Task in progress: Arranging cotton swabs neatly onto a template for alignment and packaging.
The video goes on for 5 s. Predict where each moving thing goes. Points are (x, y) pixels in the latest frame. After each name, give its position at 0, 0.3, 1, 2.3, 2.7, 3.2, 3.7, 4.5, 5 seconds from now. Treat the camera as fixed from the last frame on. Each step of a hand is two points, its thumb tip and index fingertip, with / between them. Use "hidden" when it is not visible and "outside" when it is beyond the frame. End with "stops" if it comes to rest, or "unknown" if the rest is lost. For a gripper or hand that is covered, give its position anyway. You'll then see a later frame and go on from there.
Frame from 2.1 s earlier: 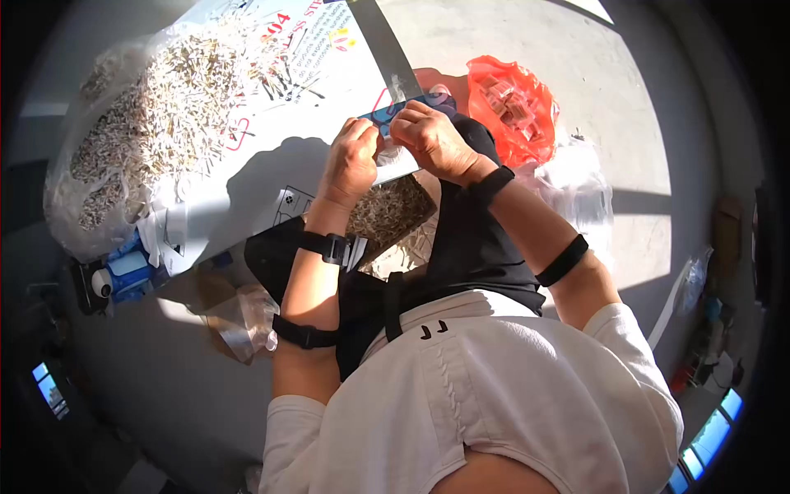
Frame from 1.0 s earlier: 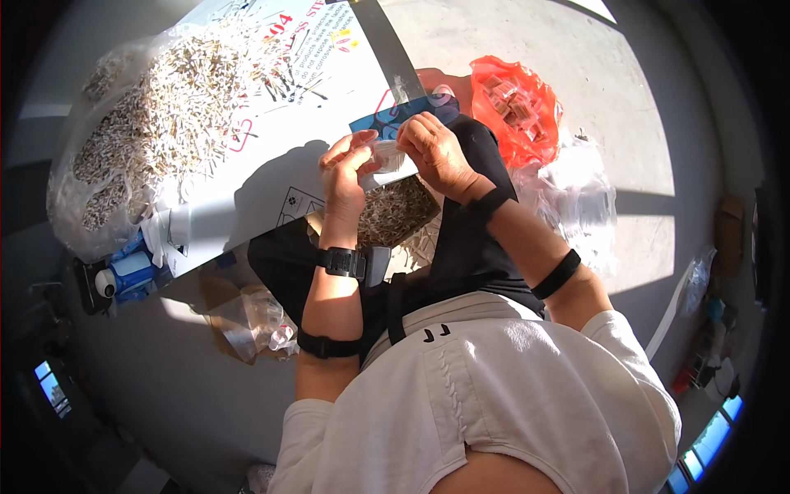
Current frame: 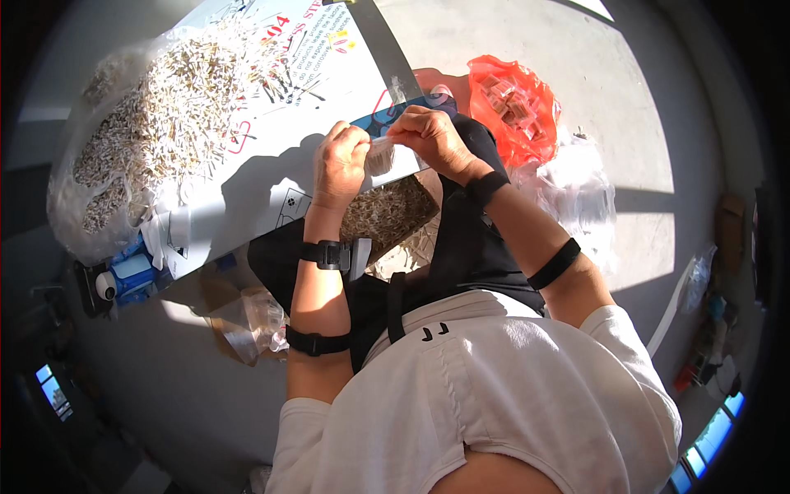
left hand: (362, 144)/(364, 140) (362, 146)/(368, 143) (373, 150)/(377, 149) (359, 157)/(366, 152) (369, 145)/(371, 142) (357, 154)/(362, 148) (357, 148)/(362, 143) (359, 144)/(358, 143) (349, 155)/(350, 146)

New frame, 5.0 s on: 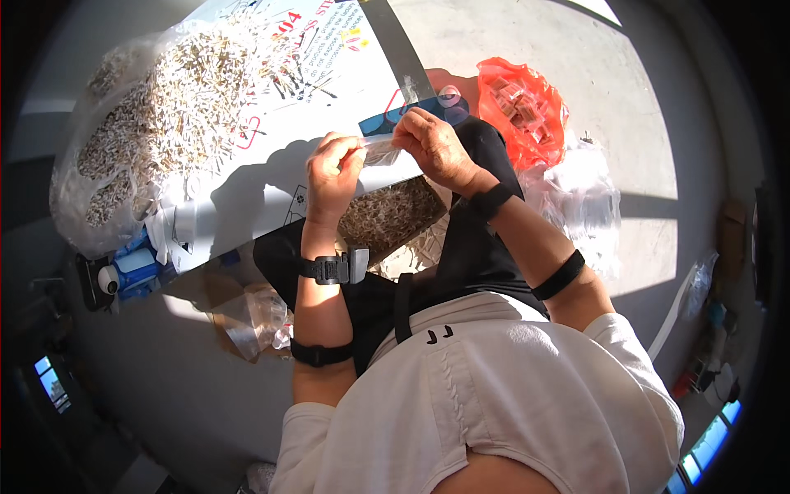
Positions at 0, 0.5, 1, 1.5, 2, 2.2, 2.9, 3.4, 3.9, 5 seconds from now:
clear packet of cotton swabs with yellow label: (379, 151) (379, 155) (380, 161) (382, 166) (380, 159) (376, 160) (387, 165) (392, 170) (394, 170) (385, 180)
left hand: (360, 153)/(361, 144) (348, 150)/(353, 141) (354, 150)/(358, 153) (353, 161)/(354, 159) (361, 157)/(360, 154) (371, 161)/(373, 150) (388, 164)/(388, 156) (392, 173)/(391, 165) (385, 167)/(386, 169) (381, 128)/(363, 97)
right hand: (397, 140)/(402, 136) (392, 148)/(398, 142) (389, 152)/(394, 143) (409, 147)/(409, 141) (393, 152)/(391, 143) (391, 150)/(392, 146) (394, 163)/(394, 152) (404, 170)/(402, 163) (401, 169)/(403, 167) (405, 193)/(401, 188)

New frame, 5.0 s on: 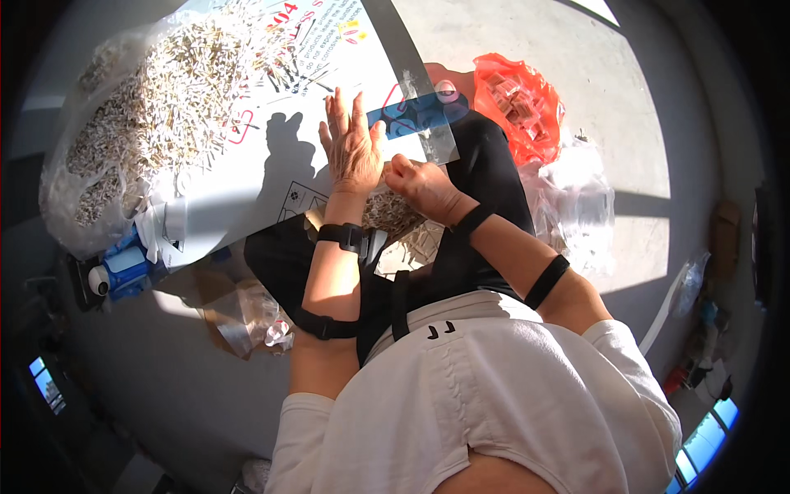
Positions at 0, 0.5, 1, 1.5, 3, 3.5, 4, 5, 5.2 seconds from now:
clear packet of cotton swabs with yellow label: (381, 177) (394, 176) (382, 174) (392, 177) (394, 234) (404, 208) (399, 186) (388, 160) (389, 161)
left hand: (378, 123)/(360, 91) (405, 132)/(383, 97) (361, 152)/(360, 168) (394, 195)/(372, 169) (430, 244)/(411, 209) (388, 262)/(397, 185) (402, 209)/(399, 185) (380, 158)/(388, 153) (379, 159)/(388, 155)
right hand: (401, 190)/(397, 184) (403, 196)/(403, 191) (401, 182)/(407, 180) (394, 205)/(392, 166) (406, 241)/(394, 213) (407, 199)/(396, 189) (418, 167)/(400, 163) (389, 158)/(386, 156) (388, 159)/(391, 158)

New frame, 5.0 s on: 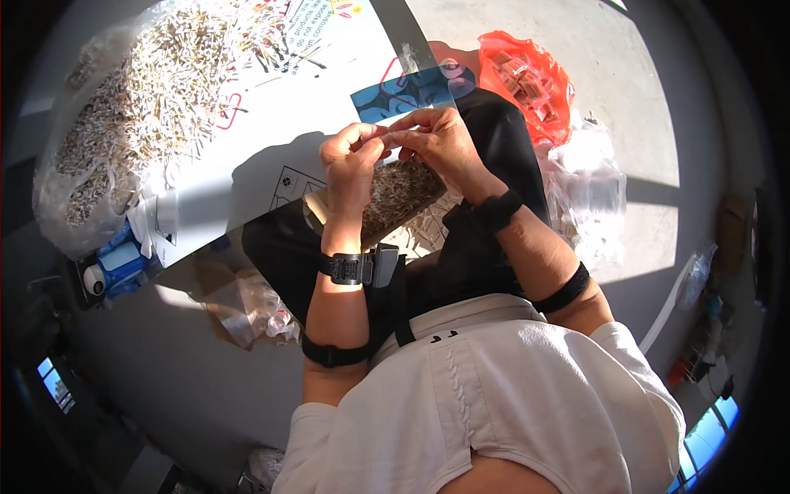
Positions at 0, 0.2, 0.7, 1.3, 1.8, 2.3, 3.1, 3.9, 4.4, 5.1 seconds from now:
clear packet of cotton swabs with yellow label: (388, 140) (388, 140) (390, 139) (388, 138) (392, 138) (398, 150) (395, 172) (416, 232) (420, 236) (410, 218)
left hand: (379, 138)/(387, 132) (378, 138)/(388, 135) (379, 135)/(385, 131) (379, 141)/(383, 130) (382, 147)/(377, 131) (386, 160)/(388, 159) (389, 194)/(389, 156) (422, 237)/(407, 219) (423, 236)/(404, 225) (416, 232)/(390, 212)
right hand: (389, 137)/(386, 135) (388, 139)/(391, 138) (401, 135)/(394, 129) (399, 138)/(402, 134) (413, 133)/(411, 133) (415, 156)/(420, 154) (431, 169)/(435, 169) (438, 258)/(433, 207) (434, 255)/(437, 218) (432, 238)/(431, 202)

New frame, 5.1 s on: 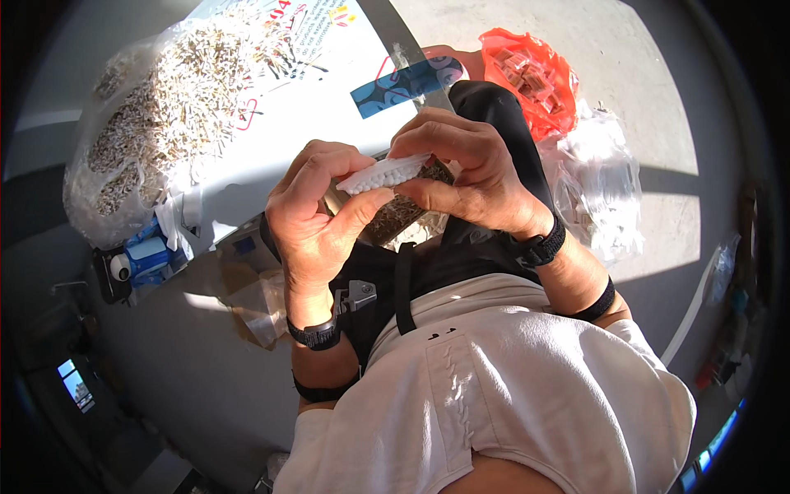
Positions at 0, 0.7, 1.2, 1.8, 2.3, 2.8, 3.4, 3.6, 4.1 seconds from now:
clear packet of cotton swabs with yellow label: (383, 174) (388, 169) (387, 171) (388, 181) (380, 148) (388, 141) (408, 133) (405, 129) (400, 149)
left hand: (391, 188)/(362, 169) (386, 186)/(363, 158) (376, 182)/(364, 162) (389, 188)/(376, 164) (390, 154)/(376, 135) (382, 150)/(378, 138) (408, 180)/(415, 157) (407, 163)/(364, 120) (418, 159)/(390, 142)
right hand: (406, 194)/(400, 159) (411, 184)/(408, 152) (412, 185)/(405, 153) (405, 190)/(402, 161) (400, 156)/(397, 135) (397, 145)/(392, 132) (416, 131)/(407, 134) (414, 143)/(403, 130) (410, 163)/(395, 137)

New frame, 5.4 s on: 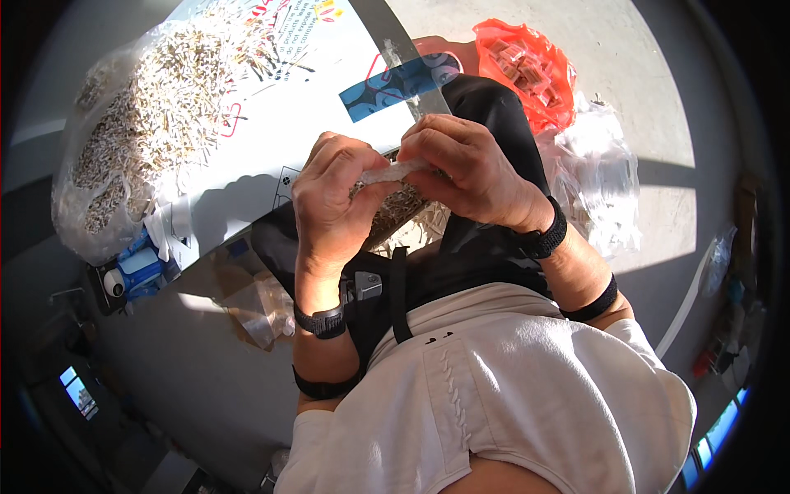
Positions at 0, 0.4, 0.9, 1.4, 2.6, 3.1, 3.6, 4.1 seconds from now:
clear packet of cotton swabs with yellow label: (391, 173) (390, 166) (390, 168) (395, 151) (538, 67) (530, 61) hidden hidden
left hand: (388, 181)/(379, 166) (390, 176)/(381, 160) (379, 163)/(370, 139) (383, 166)/(375, 148) (388, 155)/(391, 151) (342, 163)/(347, 160) (231, 212)/(232, 215) (202, 208)/(193, 211)
right hand: (415, 179)/(410, 158) (413, 173)/(411, 154) (408, 133)/(405, 131) (398, 156)/(394, 158) (539, 81)/(533, 82) (424, 118)/(422, 112) (392, 160)/(391, 161) (380, 158)/(381, 160)

